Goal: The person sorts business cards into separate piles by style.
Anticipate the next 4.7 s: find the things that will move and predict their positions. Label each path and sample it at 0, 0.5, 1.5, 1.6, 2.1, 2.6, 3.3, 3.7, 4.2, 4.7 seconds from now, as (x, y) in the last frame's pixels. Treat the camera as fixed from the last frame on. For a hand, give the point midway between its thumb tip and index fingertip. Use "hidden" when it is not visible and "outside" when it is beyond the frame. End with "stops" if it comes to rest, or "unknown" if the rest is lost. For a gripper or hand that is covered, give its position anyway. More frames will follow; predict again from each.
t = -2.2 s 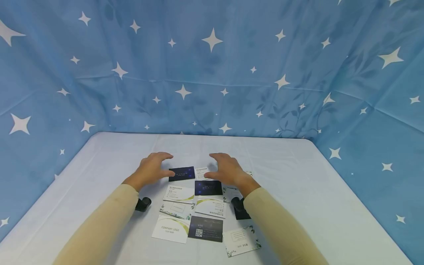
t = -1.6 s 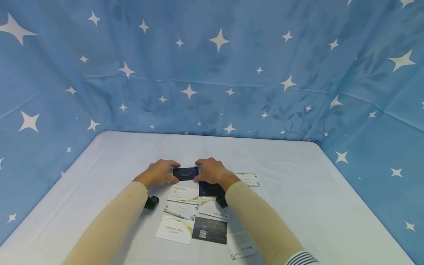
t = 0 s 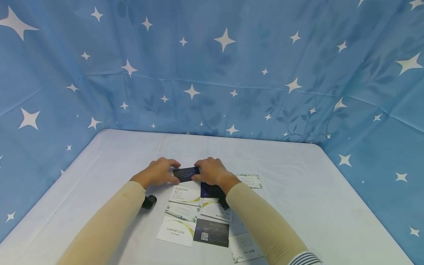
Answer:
dark blue business card: (186, 174) (185, 173) (182, 170) (181, 168) (180, 155) stops
left hand: (182, 174) (181, 173) (179, 170) (179, 167) (177, 155) (177, 155) (178, 155) (189, 158) (206, 180) (210, 190)
right hand: (196, 172) (195, 172) (193, 170) (192, 168) (191, 156) (191, 156) (192, 156) (206, 161) (225, 184) (225, 191)

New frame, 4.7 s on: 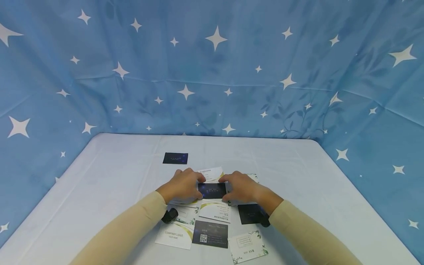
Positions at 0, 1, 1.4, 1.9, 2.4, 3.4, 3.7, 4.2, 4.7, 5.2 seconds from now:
dark blue business card: (212, 191) (209, 185) (194, 169) (180, 159) (175, 157) stops
left hand: (207, 191) (204, 186) (189, 169) (176, 159) (170, 157) (168, 158) (170, 157) (179, 161) (191, 192) (205, 227)
right hand: (223, 192) (221, 185) (205, 170) (191, 159) (185, 157) (185, 158) (186, 157) (198, 163) (215, 197) (220, 228)

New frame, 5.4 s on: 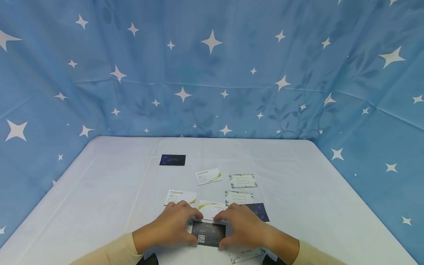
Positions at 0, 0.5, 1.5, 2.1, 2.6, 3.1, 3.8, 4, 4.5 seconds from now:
dark business card with QR code: (209, 234) (208, 234) (209, 231) (197, 196) (179, 165) (173, 159) stops
left hand: (204, 233) (203, 235) (202, 230) (190, 198) (173, 165) (169, 159) stops
right hand: (218, 235) (218, 238) (218, 234) (209, 200) (189, 167) (183, 162) stops

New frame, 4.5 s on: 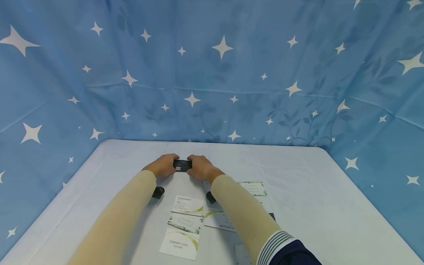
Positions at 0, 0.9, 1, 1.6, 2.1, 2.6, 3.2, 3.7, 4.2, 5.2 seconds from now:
dark blue business card: (258, 225) (258, 225) (258, 225) (258, 225) (258, 225) (266, 224) (263, 218) (240, 196) (199, 169) (182, 162)
left hand: (179, 164) (178, 162) (181, 160) (220, 175) (250, 205) (253, 223) (253, 219) (229, 193) (192, 168) (175, 162)
right hand: (189, 165) (193, 162) (197, 161) (245, 185) (266, 212) (270, 222) (269, 217) (249, 196) (210, 171) (192, 164)

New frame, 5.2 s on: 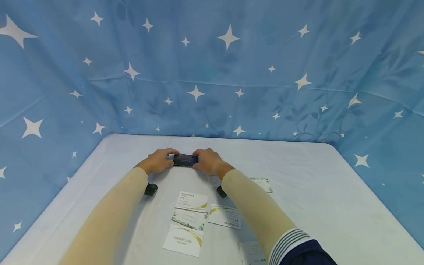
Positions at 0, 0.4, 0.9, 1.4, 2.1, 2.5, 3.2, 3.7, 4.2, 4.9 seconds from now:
white business card with yellow curve: (214, 180) (214, 180) (214, 180) (214, 180) (223, 182) (223, 181) (216, 163) stops
left hand: (179, 158) (178, 160) (178, 160) (180, 155) (215, 178) (216, 179) (209, 162) (209, 161) (210, 162) (196, 193)

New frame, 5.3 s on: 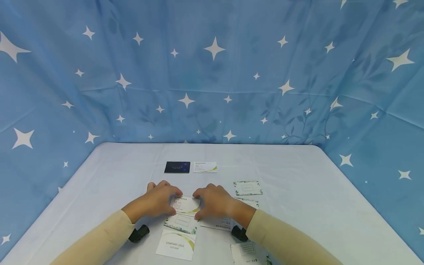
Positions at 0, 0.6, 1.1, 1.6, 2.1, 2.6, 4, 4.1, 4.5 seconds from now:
white business card with yellow curve: (185, 205) (190, 195) (202, 175) (206, 168) stops
left hand: (182, 206) (186, 197) (198, 176) (203, 168) (202, 168) (202, 167) (183, 216) (186, 218) (207, 219)
right hand: (196, 209) (202, 197) (214, 174) (217, 167) (216, 166) (216, 166) (210, 213) (216, 215) (226, 221)

